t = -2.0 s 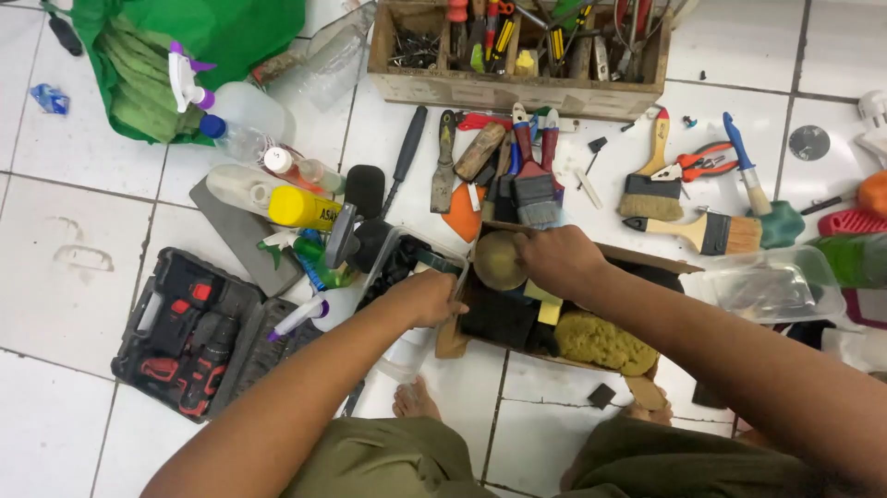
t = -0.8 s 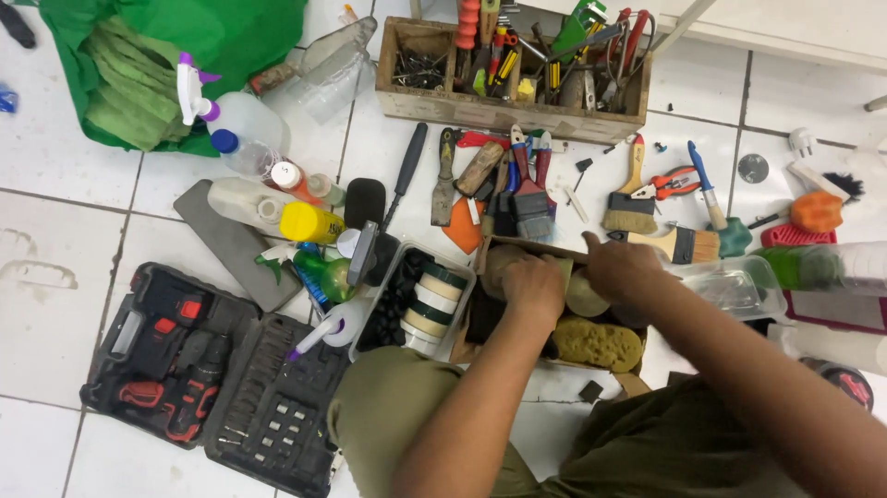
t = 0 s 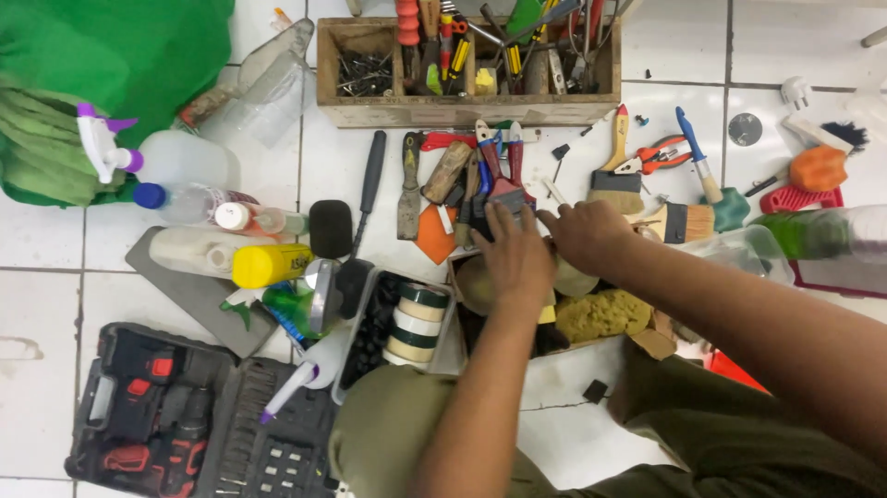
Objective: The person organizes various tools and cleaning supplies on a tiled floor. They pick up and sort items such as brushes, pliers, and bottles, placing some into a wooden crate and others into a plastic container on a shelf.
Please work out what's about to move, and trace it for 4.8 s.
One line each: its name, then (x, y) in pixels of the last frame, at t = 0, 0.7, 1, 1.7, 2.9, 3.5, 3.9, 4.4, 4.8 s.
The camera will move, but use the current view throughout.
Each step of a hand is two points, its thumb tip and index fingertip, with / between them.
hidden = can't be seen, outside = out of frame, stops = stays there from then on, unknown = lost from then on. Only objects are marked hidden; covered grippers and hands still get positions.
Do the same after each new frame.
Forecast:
bunch of red and blue paintbrushes: (502, 173) (483, 187) (489, 190) (498, 182) (530, 175) (546, 173) (564, 174) (556, 169) (563, 155)
wide paintbrush with red-tipped yellow handle: (617, 166) (612, 169) (604, 174) (578, 172) (556, 172) (575, 164) (612, 160) (602, 167) (607, 154)
left hand: (546, 243)/(522, 210) (543, 206)/(528, 224) (512, 177)/(495, 170) (520, 169)/(493, 153) (509, 114)/(544, 104) (458, 218)/(439, 220) (455, 201)/(427, 164) (458, 196)/(437, 182) (472, 176)/(451, 177)
right hand: (556, 243)/(550, 219) (616, 139)/(641, 140) (602, 153)/(625, 150) (580, 160)/(580, 156) (519, 183)/(517, 158) (525, 187)/(533, 154) (546, 184)/(542, 157) (540, 188)/(532, 151) (533, 171)/(533, 134)

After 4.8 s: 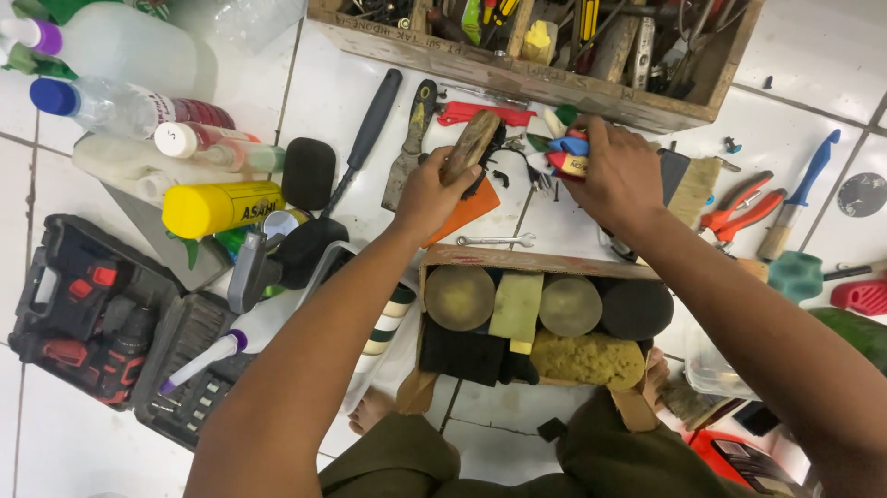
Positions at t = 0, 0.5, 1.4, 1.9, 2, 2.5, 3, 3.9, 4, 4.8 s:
cardboard box of sponges: (538, 318) (538, 318) (538, 318) (533, 324) (534, 320) (551, 312) (549, 314) (552, 306) stops
bunch of red and blue paintbrushes: (610, 163) (579, 176) (614, 175) (613, 168) stops
wide paintbrush with red-tipped yellow handle: (665, 183) (632, 202) (662, 204) (644, 206) stops
wooden scrub brush with black bristles: (470, 145) (511, 151) stops
small black block with wire: (478, 183) (482, 193) (487, 193) (487, 193) (487, 193) (487, 193) (487, 193) (495, 170) (486, 165) (555, 67)
left hand: (482, 168)/(461, 157) (483, 216)/(479, 193) (461, 225)/(461, 223) (444, 261)/(454, 250) (451, 255)/(462, 245) (492, 252)/(477, 247) (522, 251)/(467, 258) (504, 183)/(485, 182) (493, 178)/(479, 182) (543, 72)/(555, 36)
right hand: (563, 178)/(579, 132) (548, 197)/(556, 149) (561, 204)/(578, 138) (535, 291)/(532, 260) (544, 281)/(537, 256) (564, 268)/(564, 245) (550, 258)/(547, 227) (548, 231)/(547, 195) (559, 202)/(558, 162) (590, 102)/(565, 122)

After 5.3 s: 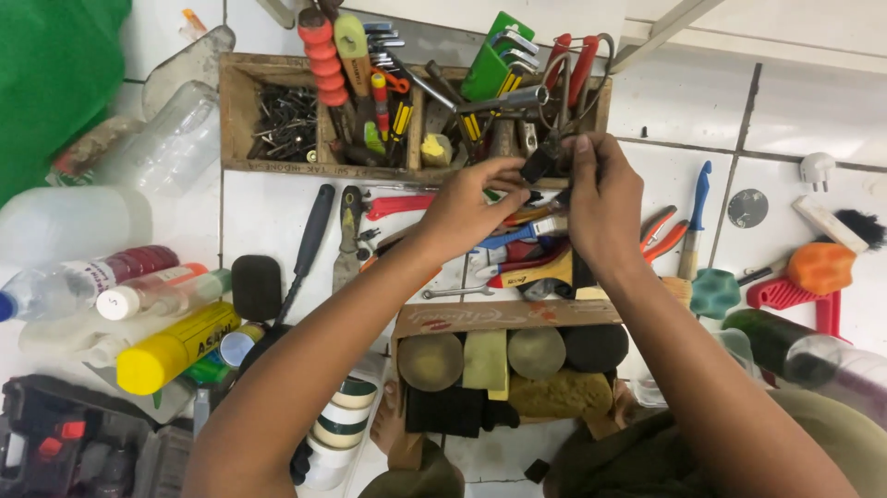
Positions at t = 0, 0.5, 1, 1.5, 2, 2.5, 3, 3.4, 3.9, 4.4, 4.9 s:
wooden scrub brush with black bristles: (432, 244) (432, 244) (432, 241) (517, 217) (537, 158) (544, 148) (537, 152) (462, 245) (431, 269) (441, 266) (441, 266)
putty knife with black and yellow handle: (348, 238) (348, 238) (348, 238) (348, 238) (348, 238) (348, 238) (348, 238) (348, 238) (348, 217) (362, 215) (364, 94)
left hand: (523, 192)/(523, 164) (432, 184)/(444, 178) (412, 271)/(411, 239) (507, 244)/(506, 200) (515, 176)/(537, 130) (567, 164)/(553, 120) (556, 132)/(510, 151) (381, 192)/(367, 206) (364, 246)/(341, 239) (363, 250)/(340, 237) (374, 126)/(364, 74)
right hand: (587, 141)/(567, 145) (548, 151)/(545, 135) (495, 209)/(497, 167) (541, 236)/(542, 161) (561, 176)/(561, 137) (562, 174)/(560, 133) (524, 191)/(559, 124) (459, 267)/(460, 222) (424, 283)/(429, 247) (380, 225)/(394, 197) (365, 105)/(362, 51)

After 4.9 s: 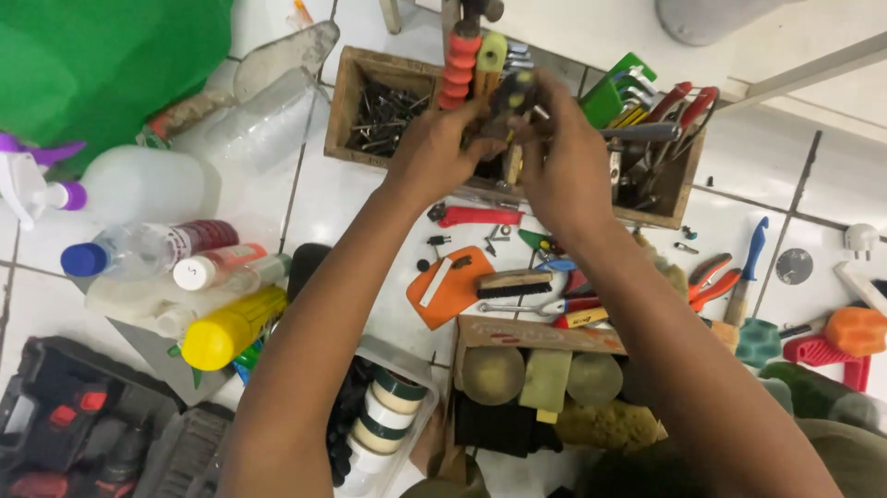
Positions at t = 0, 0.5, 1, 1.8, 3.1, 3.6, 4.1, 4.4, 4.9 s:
wooden scrub brush with black bristles: (514, 284) (514, 284) (514, 284) (514, 284) (536, 305) (522, 291) (512, 288) (497, 287) (505, 302)
putty knife with black and yellow handle: (507, 113) (486, 110) (481, 102) stops
long gray-handled hand saw: (393, 233) (401, 230) (407, 227) (427, 235) (449, 118) (464, 54) (445, 229) (412, 223) (418, 243)
left hand: (499, 144)/(502, 94) (479, 125)/(459, 99) (410, 254)/(382, 222) (437, 245)/(422, 229) (495, 139)/(449, 125) (499, 77)/(453, 68) (466, 248)/(441, 222) (405, 252)/(399, 238) (386, 231)/(382, 235)
right hand: (519, 125)/(531, 75) (503, 85)/(518, 79) (513, 232)/(531, 164) (489, 88)/(480, 24) (627, 358)/(604, 299) (577, 310)/(566, 265) (551, 301)/(538, 269) (512, 312)/(505, 281) (505, 263)/(512, 244)

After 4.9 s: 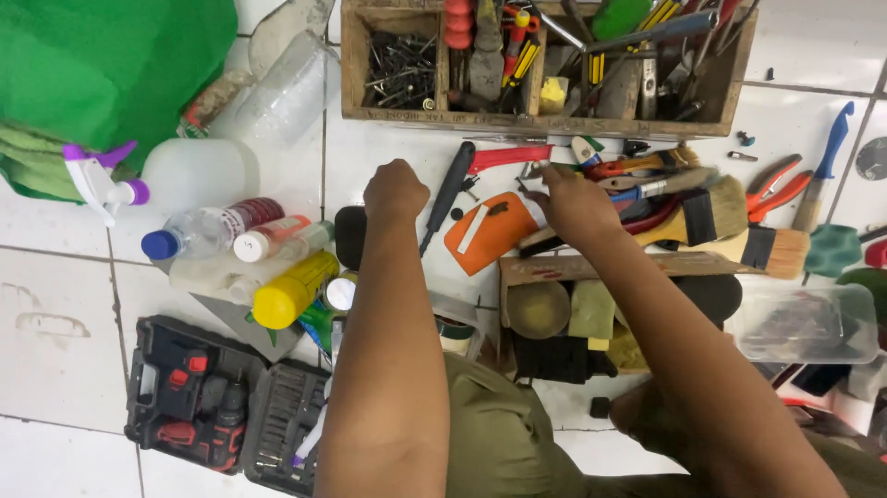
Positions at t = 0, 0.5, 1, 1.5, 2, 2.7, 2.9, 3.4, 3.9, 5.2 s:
long gray-handled hand saw: (446, 194) (423, 168) (340, 173) stops
left hand: (414, 187)/(411, 191) (480, 213)/(457, 193) (426, 211)/(418, 219) (422, 189)/(407, 191) (422, 189)/(410, 190) (423, 189)/(412, 191) (423, 190)/(414, 193) (418, 188)/(412, 190) stops
right hand: (535, 201)/(541, 181) (531, 197)/(524, 188) (535, 158)/(525, 150) (385, 97)/(381, 87) (531, 190)/(527, 166) (536, 180)/(541, 175) (624, 146)/(628, 135) (670, 104)/(685, 82) (462, 192)/(461, 168) (751, 121)/(755, 117)

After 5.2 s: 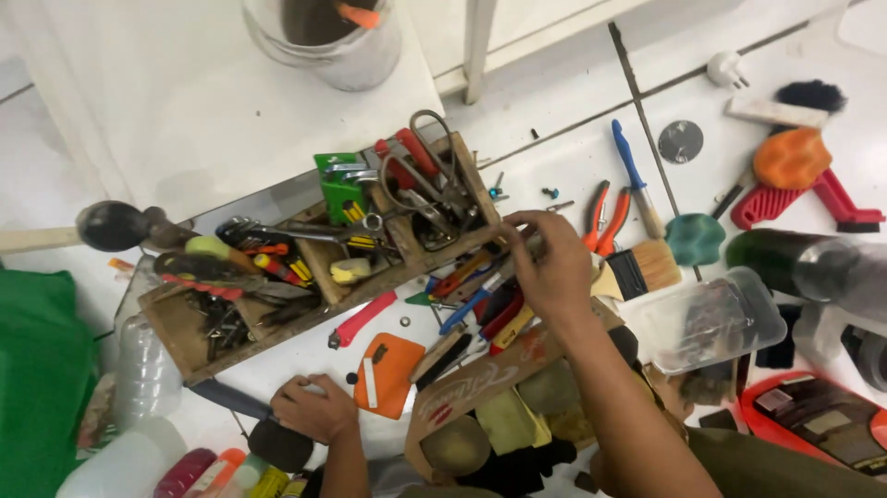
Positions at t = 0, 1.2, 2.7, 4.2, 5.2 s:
small metal bit: (559, 206) hidden (505, 142) hidden hidden
small teal and black fitting: (550, 192) hidden (514, 140) hidden hidden
right hand: (505, 229)/(508, 220) (448, 233)/(454, 217) (508, 146)/(512, 140) (480, 195)/(477, 184) (498, 172)/(502, 166)

